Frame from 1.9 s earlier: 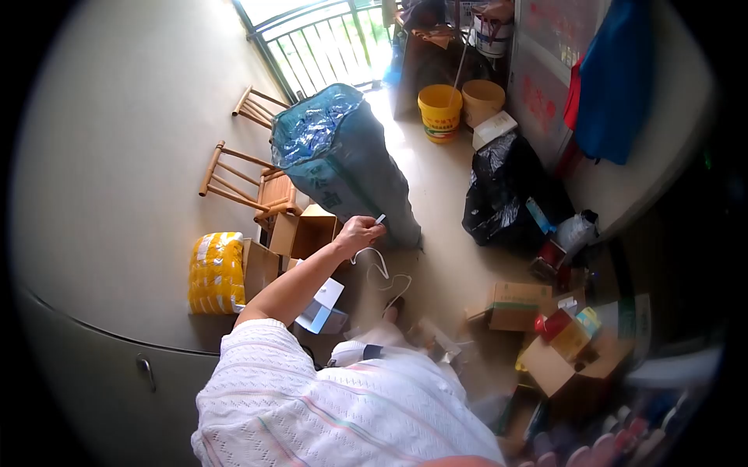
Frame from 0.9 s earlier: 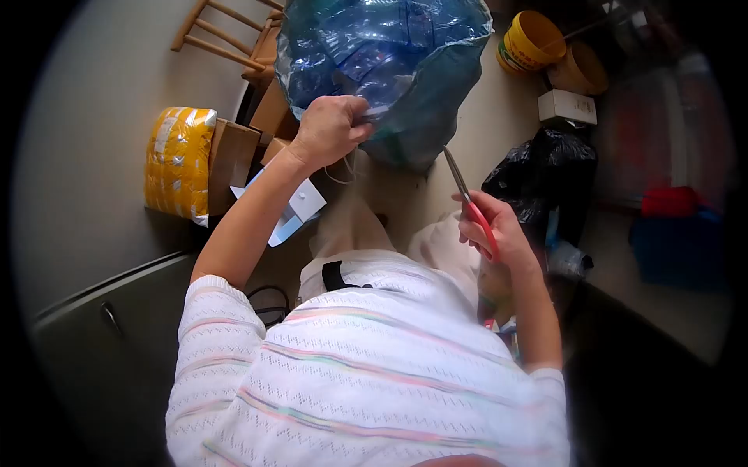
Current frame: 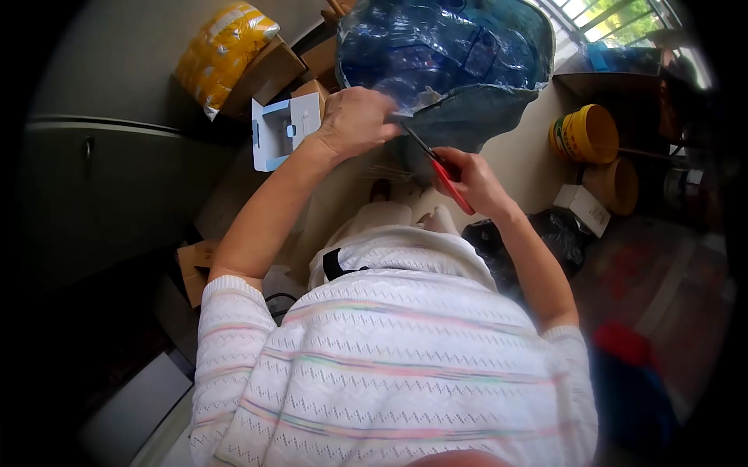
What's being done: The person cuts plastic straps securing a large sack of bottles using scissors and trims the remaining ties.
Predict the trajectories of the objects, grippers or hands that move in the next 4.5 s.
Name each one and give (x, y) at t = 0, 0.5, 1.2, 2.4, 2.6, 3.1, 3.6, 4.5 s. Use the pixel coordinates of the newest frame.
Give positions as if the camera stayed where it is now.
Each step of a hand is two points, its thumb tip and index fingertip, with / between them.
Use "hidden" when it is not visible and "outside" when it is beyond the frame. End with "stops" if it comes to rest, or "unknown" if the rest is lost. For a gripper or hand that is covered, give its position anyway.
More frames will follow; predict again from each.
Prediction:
red-handled scissors: (436, 162) (448, 162) (439, 147) (465, 139) (454, 138) (443, 127) (436, 120) (451, 129)
white plastic strap: (392, 120) (398, 105) (405, 119) (436, 136) (429, 139) (425, 128) (420, 134) (424, 125)
large blue-green sack of bottles: (442, 68) (441, 64) (442, 58) (442, 61) (441, 66) (443, 68) (442, 67) (437, 110)
left hand: (389, 124)/(389, 117) (397, 112)/(393, 104) (401, 119)/(404, 114) (401, 114)/(400, 89) (401, 107)/(400, 95) (398, 102)/(400, 97) (401, 105)/(409, 94) (415, 123)/(414, 120)
right hand: (437, 181)/(432, 156) (446, 177)/(442, 152) (429, 162)/(417, 152) (447, 152)/(451, 124) (440, 152)/(444, 127) (436, 138)/(440, 111) (429, 130)/(434, 102) (428, 138)/(435, 114)

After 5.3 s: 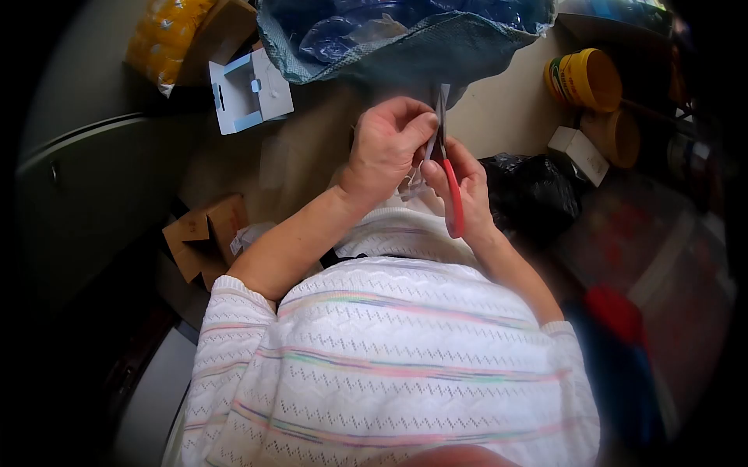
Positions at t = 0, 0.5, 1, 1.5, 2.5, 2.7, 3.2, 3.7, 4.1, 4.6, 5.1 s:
red-handled scissors: (445, 160) (492, 195) (508, 202) (503, 211) (510, 206) (512, 204) (503, 168) (418, 89) (403, 79) (396, 79) (403, 73)
white plastic strap: (428, 152) (483, 189) (500, 199) (501, 186) (503, 208) (503, 198) (466, 164) (399, 134) (390, 125) stops
large blue-green sack of bottles: (403, 35) (403, 35) (403, 35) (403, 35) (403, 35) (403, 35) (403, 35) (412, 19) (412, 16) (408, 15) (405, 13)
left hand: (432, 117)/(436, 120) (494, 170)/(495, 170) (510, 183)/(509, 186) (504, 176)/(506, 176) (509, 190)/(507, 193) (504, 190)/(505, 193) (460, 158)/(462, 159) (334, 54)/(333, 51) (341, 53)/(340, 52) (340, 52)/(337, 46) (335, 47)/(338, 49)
right hand: (422, 165)/(423, 140) (476, 192)/(477, 173) (495, 201)/(489, 183) (488, 215)/(485, 186) (496, 208)/(488, 191) (498, 207)/(488, 188) (474, 180)/(477, 152) (399, 101)/(399, 78) (388, 90)/(394, 62) (382, 89)/(387, 57) (391, 79)/(390, 48)

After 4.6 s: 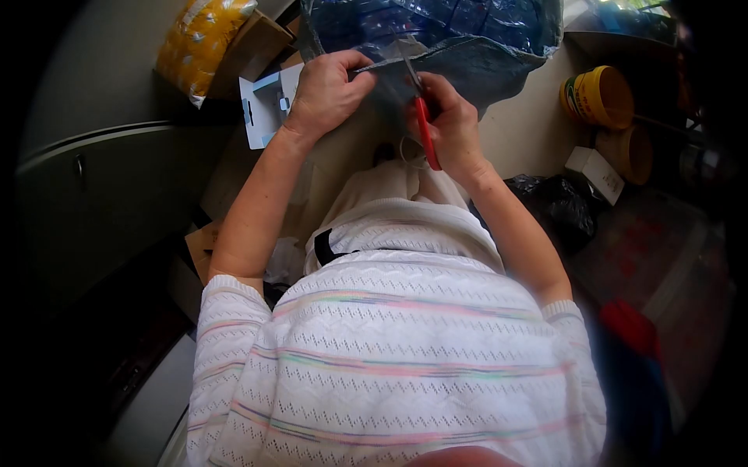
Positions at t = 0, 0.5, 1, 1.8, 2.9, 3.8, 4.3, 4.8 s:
red-handled scissors: (421, 102) (427, 96) (421, 90) (409, 83) (418, 123) (424, 122) (427, 100) (417, 101)
right hand: (409, 110)/(413, 81) (417, 101)/(415, 74) (404, 101)/(407, 73) (395, 92)/(402, 62) (417, 144)/(405, 127) (426, 147)/(419, 127) (413, 112)/(410, 80) (412, 109)/(411, 78)

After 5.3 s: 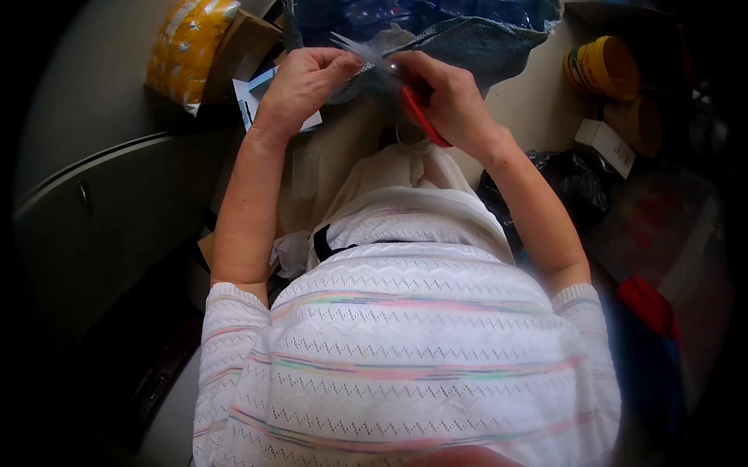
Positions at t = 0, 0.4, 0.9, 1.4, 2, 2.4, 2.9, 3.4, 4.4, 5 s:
red-handled scissors: (400, 84) (394, 88) (390, 89) (404, 80) (402, 82) (395, 77) (387, 78) (412, 91) (405, 98) (417, 94)
white plastic strap: (406, 128) (399, 125) (403, 127) (408, 127) (409, 129) (406, 128) (407, 128) (409, 132) (421, 138) (411, 125)
left hand: (356, 63)/(361, 68) (349, 81)/(361, 70) (354, 78)/(363, 75) (350, 80)/(354, 78) (352, 75)/(354, 78) (355, 73)/(352, 75) (353, 68)/(355, 67) (355, 73)/(360, 68) (357, 66)/(356, 62) (353, 75)/(359, 69)
right hand: (405, 91)/(392, 60) (403, 94)/(384, 67) (398, 97)/(381, 73) (400, 89)/(397, 57) (401, 96)/(396, 63) (393, 88)/(394, 56) (387, 89)/(383, 59) (408, 109)/(402, 81) (412, 115)/(400, 93) (410, 115)/(399, 83)

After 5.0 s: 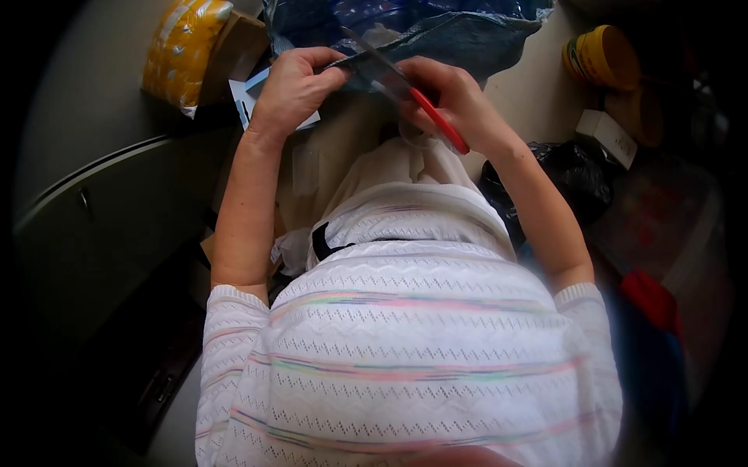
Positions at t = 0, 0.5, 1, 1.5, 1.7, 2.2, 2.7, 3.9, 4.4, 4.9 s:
red-handled scissors: (411, 90) (387, 82) (378, 86) (377, 84) (378, 84) (376, 84) (391, 72) (419, 76) outside (370, 20)
white plastic strap: (407, 123) (403, 130) (405, 133) (406, 131) (407, 130) (410, 132) (415, 132) (346, 39) (276, 9) (267, 165)
large blue-green sack of bottles: (406, 28) (405, 30) (404, 30) (403, 30) (404, 29) (406, 29) (408, 28) (411, 20) (382, 23) (382, 23)
left hand: (346, 73)/(352, 66) (346, 79)/(356, 78) (335, 67)/(349, 72) (338, 81)/(346, 75) (336, 81)/(347, 73) (340, 83)/(356, 75) (348, 83)/(356, 80) (298, 4)/outside unknown
right hand: (405, 112)/(393, 80) (390, 94)/(380, 65) (384, 96)/(365, 70) (383, 105)/(361, 75) (383, 108)/(363, 79) (378, 104)/(361, 76) (379, 92)/(369, 56) (392, 88)/(397, 52) outside (335, 57)/(339, 34)

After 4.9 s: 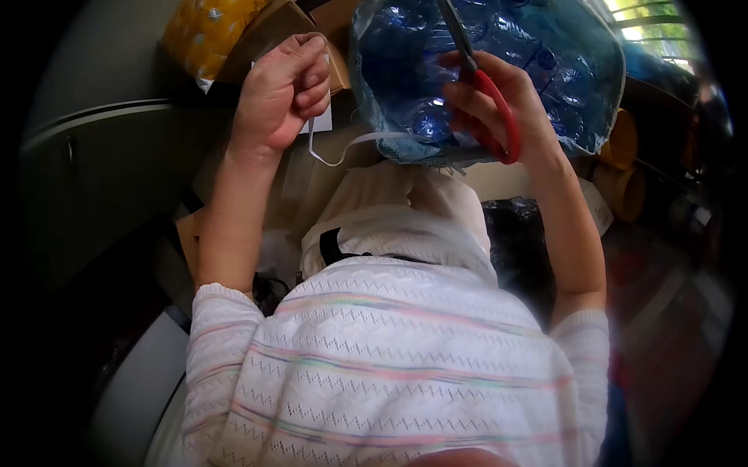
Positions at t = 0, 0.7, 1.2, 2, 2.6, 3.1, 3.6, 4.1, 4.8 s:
red-handled scissors: (476, 76) (387, 74) (378, 63) (350, 68) (334, 41) (361, 4) (338, 50) (337, 54) (330, 55)
white plastic strap: (333, 160) (309, 124) (325, 117) (338, 123) (283, 77) (330, 14) (345, 74) (321, 64) (313, 65)
large blue-green sack of bottles: (485, 82) (465, 62) (470, 45) (481, 45) (475, 41) (475, 41) (466, 55) stops
left hand: (313, 42)/(330, 44) (313, 68)/(297, 77) (315, 64)/(308, 69) (321, 70)/(317, 68) (237, 33)/(274, 18) outside (301, 65)/(312, 58) (300, 74)/(312, 62) (308, 68)/(318, 58)
right hand: (443, 95)/(439, 72) (385, 74)/(378, 61) (384, 61)/(374, 56) (356, 74)/(349, 72) (316, 57)/(303, 29) (337, 20)/outside (343, 49)/(328, 37) (341, 55)/(328, 41) (337, 56)/(325, 43)

